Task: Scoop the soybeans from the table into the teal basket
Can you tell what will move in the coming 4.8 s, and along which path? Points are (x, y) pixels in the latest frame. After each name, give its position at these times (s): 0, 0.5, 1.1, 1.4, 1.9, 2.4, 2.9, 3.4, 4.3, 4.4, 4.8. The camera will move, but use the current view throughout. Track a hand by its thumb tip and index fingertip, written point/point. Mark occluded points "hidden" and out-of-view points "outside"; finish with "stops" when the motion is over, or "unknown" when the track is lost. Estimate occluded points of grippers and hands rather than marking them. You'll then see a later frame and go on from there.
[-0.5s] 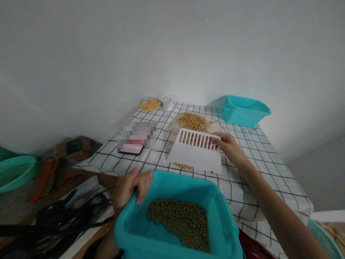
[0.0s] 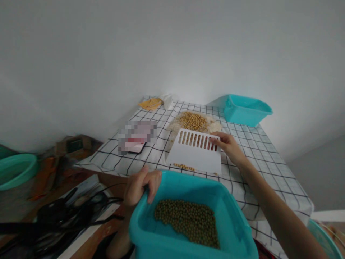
white slotted plastic scraper: (195, 150) (194, 155) (194, 155) (199, 149) (200, 148) (198, 157) (202, 144) (215, 127) (218, 132) (216, 132) (213, 134)
teal basket with soybeans: (190, 218) (191, 218) (191, 218) (191, 219) (205, 223) (212, 225) (211, 224) (199, 215) (170, 204) stops
pile of soybeans: (192, 122) (192, 122) (192, 122) (192, 122) (192, 122) (192, 122) (192, 122) (192, 122) (188, 131) (187, 131) (185, 131)
left hand: (147, 166)/(148, 206) (148, 168)/(149, 207) (150, 168)/(149, 208) (149, 169)/(149, 207) (160, 171)/(162, 212) (166, 172)/(168, 215) (164, 173)/(167, 213) (159, 171)/(160, 212) (130, 168)/(130, 203) stops
right hand: (209, 139)/(208, 142) (208, 143)/(207, 147) (208, 143)/(206, 146) (215, 137)/(213, 140) (216, 137)/(215, 141) (211, 146)/(211, 146) (218, 135)/(217, 137) (233, 126)/(230, 126) (235, 125)/(231, 125) (232, 125)/(229, 125) (230, 127)/(226, 127)

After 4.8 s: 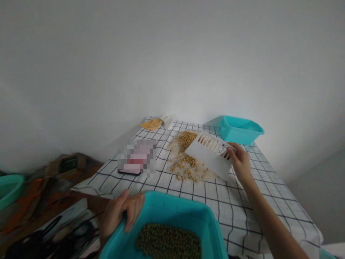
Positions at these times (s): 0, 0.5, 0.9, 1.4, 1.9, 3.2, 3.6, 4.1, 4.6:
white slotted plastic scraper: (211, 154) (207, 155) (206, 157) (204, 160) (217, 155) (230, 171) (217, 167) (209, 168) (205, 168)
teal basket with soybeans: (166, 235) (166, 236) (167, 238) (168, 240) (191, 244) (198, 248) (169, 244) stops
left hand: (129, 190)/(126, 235) (128, 190)/(126, 236) (128, 191)/(127, 237) (129, 193)/(128, 238) (149, 194)/(147, 242) (153, 198)/(158, 245) (131, 189)/(127, 237) (130, 193)/(127, 241) (129, 193)/(126, 242)
right hand: (227, 147)/(223, 147) (224, 150)/(221, 150) (224, 150)/(220, 151) (221, 152)/(218, 153) (236, 147)/(232, 147) (245, 159)/(241, 160) (230, 155)/(228, 156) (224, 156)/(221, 157) (219, 156)/(217, 157)

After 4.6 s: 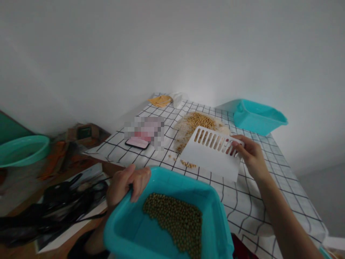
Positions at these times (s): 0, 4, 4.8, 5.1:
white slotted plastic scraper: (212, 152) (210, 148) (208, 141) (214, 137)
teal basket with soybeans: (170, 217) (151, 214) (180, 216) (178, 218)
left hand: (134, 165)/(130, 207) (116, 159)/(121, 189) (142, 163)/(138, 203) (141, 164)/(138, 204)
right hand: (231, 141)/(228, 142) (229, 140)/(224, 140) (226, 134)/(222, 133) (233, 132)/(229, 132)

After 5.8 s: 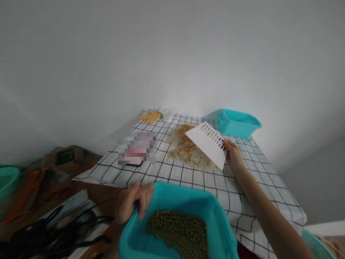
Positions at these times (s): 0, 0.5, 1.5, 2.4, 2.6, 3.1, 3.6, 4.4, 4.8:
white slotted plastic scraper: (208, 144) (208, 145) (206, 145) (200, 153) (199, 156) (194, 168) (203, 150) stops
teal basket with soybeans: (178, 227) (177, 227) (178, 230) (172, 232) (175, 230) (174, 230) (173, 232) (171, 220) (174, 230)
pile of soybeans: (184, 142) (183, 139) (183, 138) (183, 135) (189, 135) (189, 135) (189, 135) (189, 135) (181, 140)
left hand: (139, 181)/(139, 222) (139, 182)/(138, 221) (139, 180)/(139, 221) (135, 178)/(132, 220) (133, 179)/(133, 220) (134, 179)/(133, 220) (136, 178)/(135, 219) (134, 180)/(131, 222) (135, 178)/(133, 219)
right hand: (222, 141)/(219, 141) (225, 139)/(222, 138) (225, 139)/(221, 139) (217, 144)/(213, 145) (214, 146)/(211, 146) (207, 153)/(205, 156) (219, 142)/(216, 143) stops

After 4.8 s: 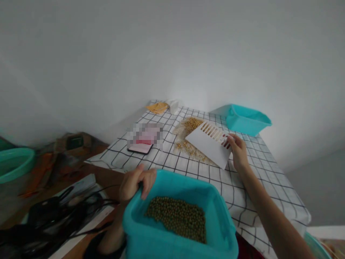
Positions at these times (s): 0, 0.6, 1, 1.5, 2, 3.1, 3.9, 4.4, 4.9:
white slotted plastic scraper: (210, 143) (209, 143) (207, 145) (207, 146) (207, 146) (205, 150) stops
pile of soybeans: (189, 132) (189, 129) (189, 127) (193, 124) (195, 124) (200, 126) stops
right hand: (227, 136)/(224, 138) (227, 137)/(223, 137) (225, 137)/(222, 139) (224, 138)/(220, 139) (225, 138)/(221, 139) (221, 141)/(218, 141) stops

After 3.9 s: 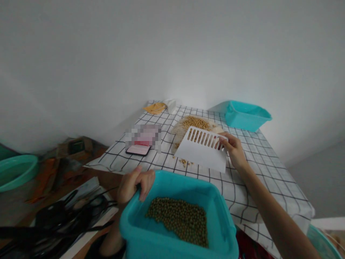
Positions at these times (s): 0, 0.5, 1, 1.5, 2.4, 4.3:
white slotted plastic scraper: (202, 148) (202, 149) (202, 147) (197, 157) (199, 157) (230, 134)
right hand: (219, 138)/(215, 140) (218, 138)/(214, 142) (218, 137)/(214, 139) (210, 144)/(209, 148) (214, 144)/(212, 146) (250, 129)/(245, 132)

